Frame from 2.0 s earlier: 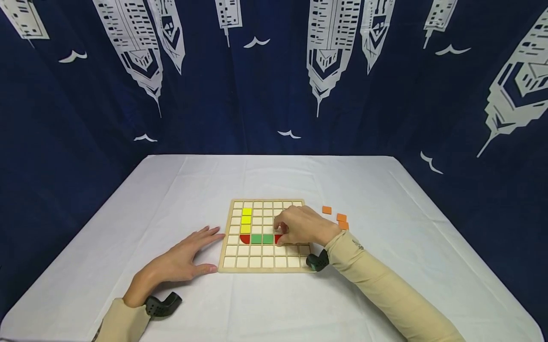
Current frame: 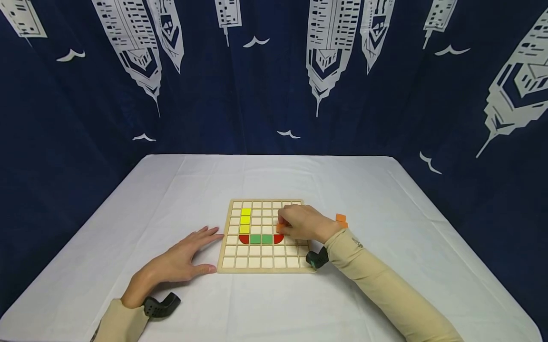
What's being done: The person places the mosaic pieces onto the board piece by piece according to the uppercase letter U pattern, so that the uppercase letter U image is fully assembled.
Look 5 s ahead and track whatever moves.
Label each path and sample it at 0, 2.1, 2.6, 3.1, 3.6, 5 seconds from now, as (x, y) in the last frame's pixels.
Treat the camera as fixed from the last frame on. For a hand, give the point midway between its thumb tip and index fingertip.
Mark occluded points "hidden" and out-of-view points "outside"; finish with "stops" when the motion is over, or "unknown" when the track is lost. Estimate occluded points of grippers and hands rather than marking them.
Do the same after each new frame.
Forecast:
orange square tile: (341, 218) (340, 219) (327, 217) (315, 215) (303, 212) (278, 220)
right hand: (288, 229) (348, 217) (344, 218) (339, 212) (311, 215) (288, 223)

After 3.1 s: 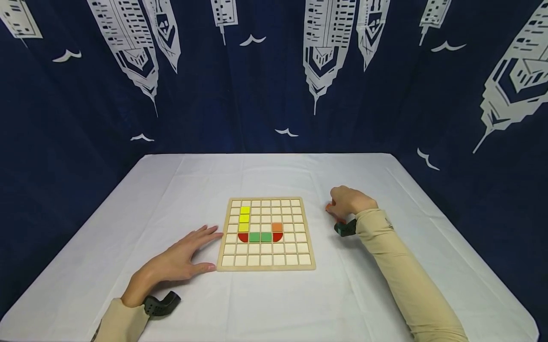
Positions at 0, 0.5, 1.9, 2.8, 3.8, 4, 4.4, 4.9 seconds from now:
orange square tile: (314, 212) (301, 210) (277, 218) stops
orange square tile: hidden hidden hidden hidden hidden hidden (314, 207) (292, 209)
right hand: (337, 209) (309, 212) (287, 220) (328, 212) (339, 219) (336, 217) (320, 211) (299, 211)

